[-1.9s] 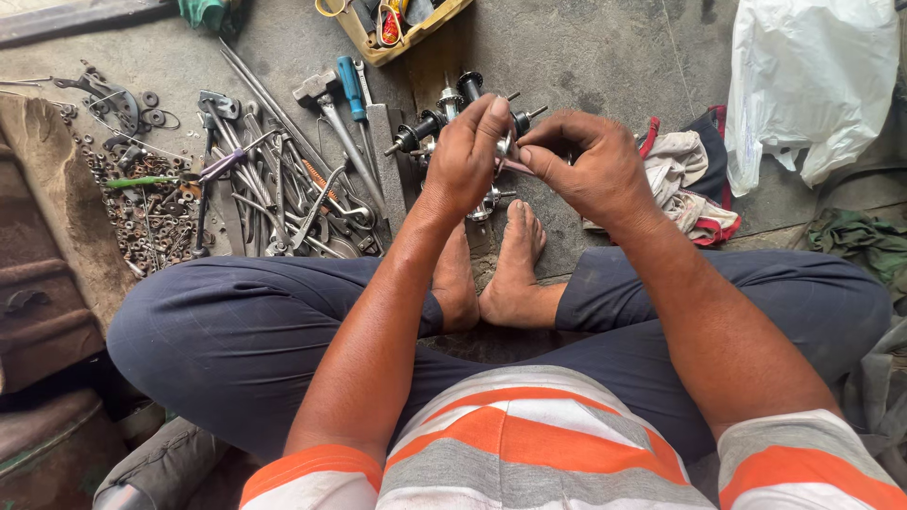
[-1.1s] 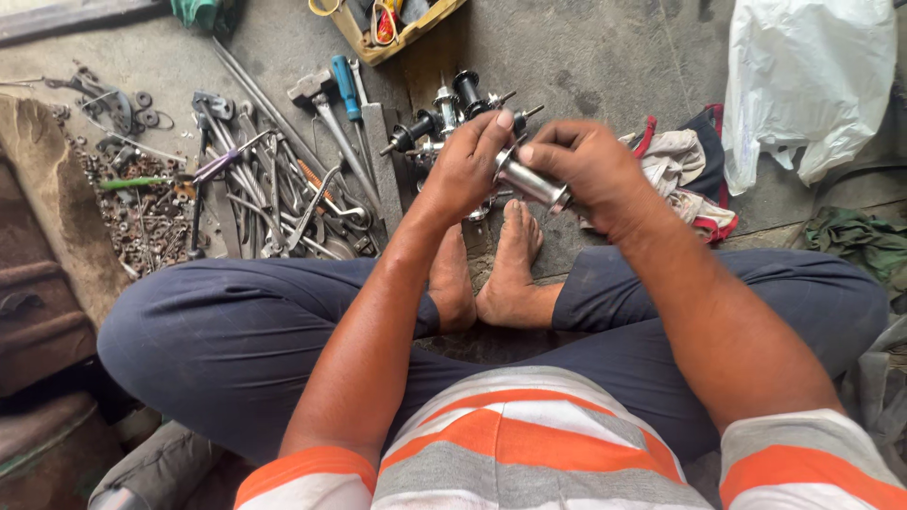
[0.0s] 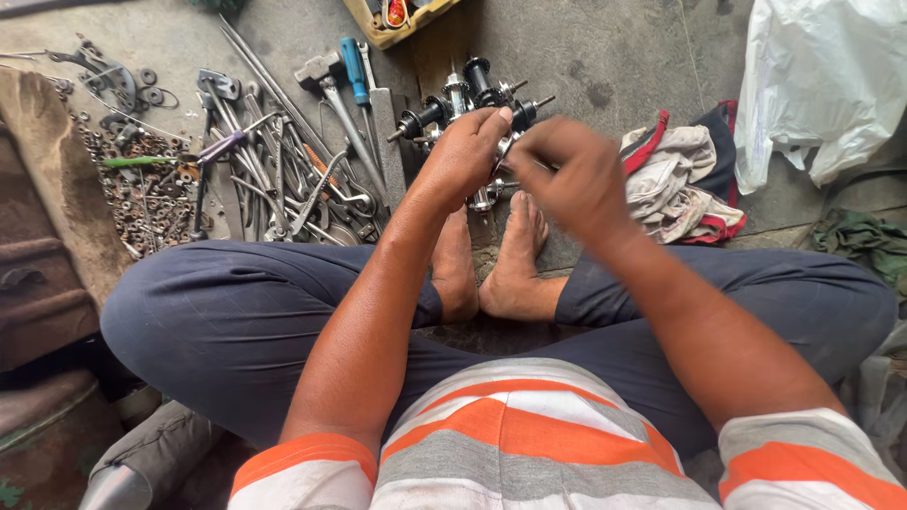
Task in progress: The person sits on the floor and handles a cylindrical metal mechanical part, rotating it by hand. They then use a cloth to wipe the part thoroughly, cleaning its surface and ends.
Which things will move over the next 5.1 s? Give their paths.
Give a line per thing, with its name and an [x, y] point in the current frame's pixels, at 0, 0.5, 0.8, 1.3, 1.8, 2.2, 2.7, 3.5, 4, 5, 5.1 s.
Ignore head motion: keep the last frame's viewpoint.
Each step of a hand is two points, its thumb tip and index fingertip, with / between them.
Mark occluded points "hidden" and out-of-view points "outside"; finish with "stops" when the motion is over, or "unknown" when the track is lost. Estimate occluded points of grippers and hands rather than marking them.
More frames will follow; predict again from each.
left hand: [509, 113]/[516, 139] [505, 118]/[514, 143] [506, 125]/[509, 161] [515, 113]/[521, 148] [509, 114]/[513, 147] [503, 121]/[511, 149] [498, 117]/[507, 147] [510, 101]/[516, 139] [512, 96]/[516, 122] [506, 97]/[511, 131] [505, 98]/[514, 129]
right hand: [518, 159]/[522, 152] [510, 166]/[514, 155] [512, 183]/[518, 171] [532, 139]/[527, 148] [516, 154]/[520, 155] [508, 167]/[512, 162] [510, 160]/[513, 151] [519, 152]/[520, 146] [525, 138]/[525, 135] [524, 142]/[523, 137] [515, 168]/[519, 151]

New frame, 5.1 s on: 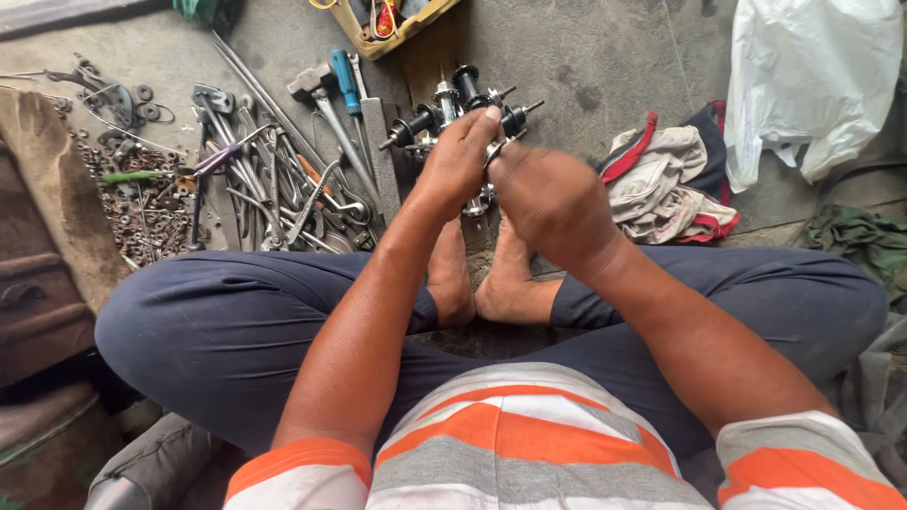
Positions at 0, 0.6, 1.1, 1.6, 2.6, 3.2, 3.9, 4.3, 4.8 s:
silver cylindrical bicycle hub: [496, 159] [522, 180] [524, 172] [523, 174] [508, 169] [493, 155] [506, 176] [504, 167] [496, 159]
left hand: [493, 108]/[502, 138] [505, 120]/[508, 149] [503, 102]/[510, 142] [494, 108]/[497, 130] [493, 117]/[498, 162] [491, 126]/[501, 155] [482, 126]/[491, 156] [489, 121]/[493, 164] [487, 131]/[498, 159]
right hand: [502, 176]/[505, 159] [516, 158]/[513, 161] [515, 146]/[513, 148] [506, 154]/[511, 153] [505, 168]/[508, 159] [496, 188]/[494, 170] [495, 162]/[498, 155] [500, 171]/[502, 159] [493, 174]/[496, 166]

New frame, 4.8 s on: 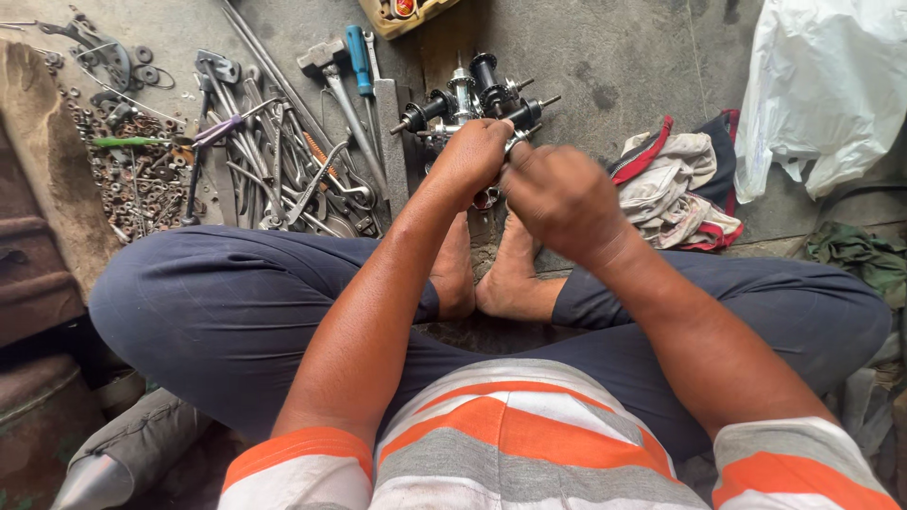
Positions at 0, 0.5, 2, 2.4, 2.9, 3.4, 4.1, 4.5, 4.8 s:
silver cylindrical bicycle hub: [514, 152] [524, 198] [573, 145] [585, 186] [601, 240] [590, 224] [576, 203] [566, 219] [574, 207]
white, red and navy cloth: [679, 181] [679, 181] [844, 168] [586, 198] [637, 248] [638, 253] [764, 236] [774, 209] [700, 232]
left hand: [505, 123]/[513, 152] [511, 141]/[505, 159] [533, 113]/[540, 132] [565, 196]/[568, 151] [601, 187]/[594, 187] [576, 159]/[594, 167] [563, 148]/[561, 189] [573, 155]/[553, 188] [569, 145]/[557, 167]
right hand: [513, 166]/[517, 158] [545, 145]/[544, 144] [781, 200]/[875, 144] [575, 240]/[621, 180] [633, 199]/[646, 171] [610, 302]/[608, 278] [757, 217]/[820, 174] [854, 171]/[864, 179] [759, 177]/[732, 182]

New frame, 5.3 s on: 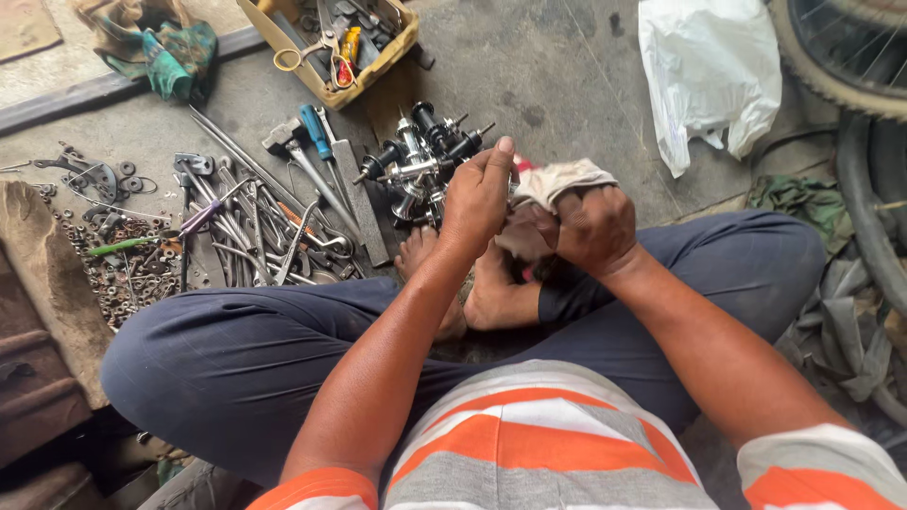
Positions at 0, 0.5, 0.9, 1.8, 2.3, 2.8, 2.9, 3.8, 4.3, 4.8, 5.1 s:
silver cylindrical bicycle hub: [512, 190] [499, 202] [517, 196] [538, 234] [503, 190] [536, 210] [510, 190] [518, 189] [546, 219] [505, 210] [474, 173]
white, red and navy cloth: [546, 201] [519, 238] [521, 233] [527, 265] [546, 135] [521, 266] [518, 230] [538, 188] [542, 242] [525, 196] [550, 265]
left hand: [505, 139]/[512, 175] [496, 146]/[504, 179] [516, 159]/[511, 163] [539, 192]/[540, 197] [489, 142]/[503, 162] [525, 173]/[524, 175] [495, 155]/[505, 174] [480, 143]/[492, 163] [544, 190]/[539, 189] [493, 160]/[506, 188] [557, 204]/[552, 200]
right hand: [533, 204]/[547, 181] [527, 215]/[542, 200] [515, 217]/[530, 203] [549, 266]/[538, 259] [547, 214]/[549, 171] [532, 233]/[529, 212] [531, 204]/[532, 178] [531, 212]/[545, 167] [556, 224]/[538, 222] [520, 226]/[542, 192] [552, 202]/[533, 203]

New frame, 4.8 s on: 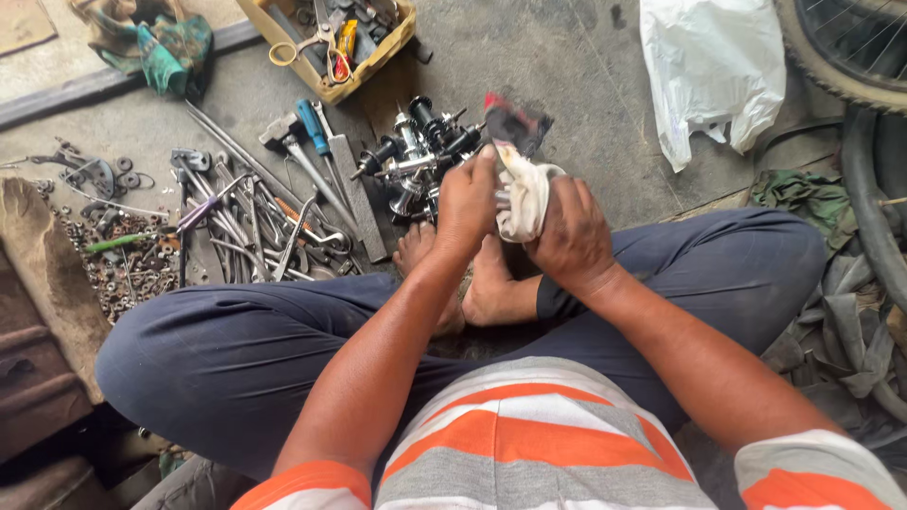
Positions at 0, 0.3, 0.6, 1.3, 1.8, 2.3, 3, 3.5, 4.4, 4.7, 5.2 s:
silver cylindrical bicycle hub: [502, 198] [470, 160] [443, 127] [535, 206] [537, 216] [538, 226] [494, 216] [532, 219] [486, 232] [524, 217] [471, 203]
white, red and navy cloth: [522, 184] [546, 255] [584, 159] [530, 225] [539, 192] [522, 239] [562, 183] [536, 251] [513, 245] [541, 225] [502, 184]
left hand: [490, 148]/[502, 177] [554, 191]/[549, 188] [399, 95]/[429, 117] [516, 136]/[517, 125] [519, 156]/[509, 166] [534, 155]/[522, 173] [471, 233]/[475, 201] [498, 211]/[506, 196] [497, 271]/[507, 228] [491, 209]/[495, 196] [493, 228]/[486, 201]
right hand: [516, 215]/[539, 181] [549, 192]/[530, 193] [646, 165]/[639, 142] [544, 169]/[524, 158] [508, 233]/[529, 207] [540, 197]/[523, 198] [561, 217]/[548, 194] [578, 162]/[539, 181] [508, 247]/[516, 226] [549, 170]/[533, 188] [516, 228]/[523, 200]

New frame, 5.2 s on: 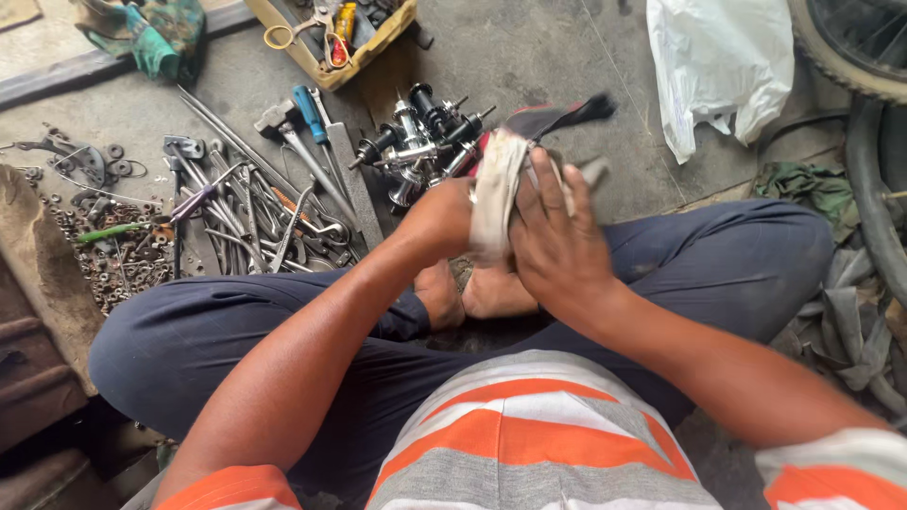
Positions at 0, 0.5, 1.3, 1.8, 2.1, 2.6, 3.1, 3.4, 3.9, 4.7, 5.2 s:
silver cylindrical bicycle hub: [475, 198] hidden hidden [480, 197] [470, 201] [470, 200] hidden hidden hidden [575, 172] hidden
white, red and navy cloth: [507, 181] [494, 271] [473, 236] [492, 241] [484, 226] [491, 214] [488, 220] [502, 214] [493, 213] [600, 203] [580, 263]
left hand: [497, 226]/[490, 196] [485, 246]/[483, 233] [473, 248]/[461, 239] [469, 218]/[467, 204] [461, 219]/[456, 205] [476, 212]/[465, 200] [484, 230]/[485, 216] [478, 206]/[472, 196] [480, 227]/[474, 213] [570, 187]/[558, 163] [584, 210]/[590, 183]
right hand: [520, 227]/[529, 198] [499, 263]/[492, 254] [482, 225]/[487, 208] [505, 228]/[496, 207] [496, 217]/[490, 196] [489, 220]/[500, 182] [493, 223]/[495, 193] [486, 214]/[488, 195] [492, 222]/[500, 186] [595, 199]/[628, 162] [598, 219]/[591, 191]

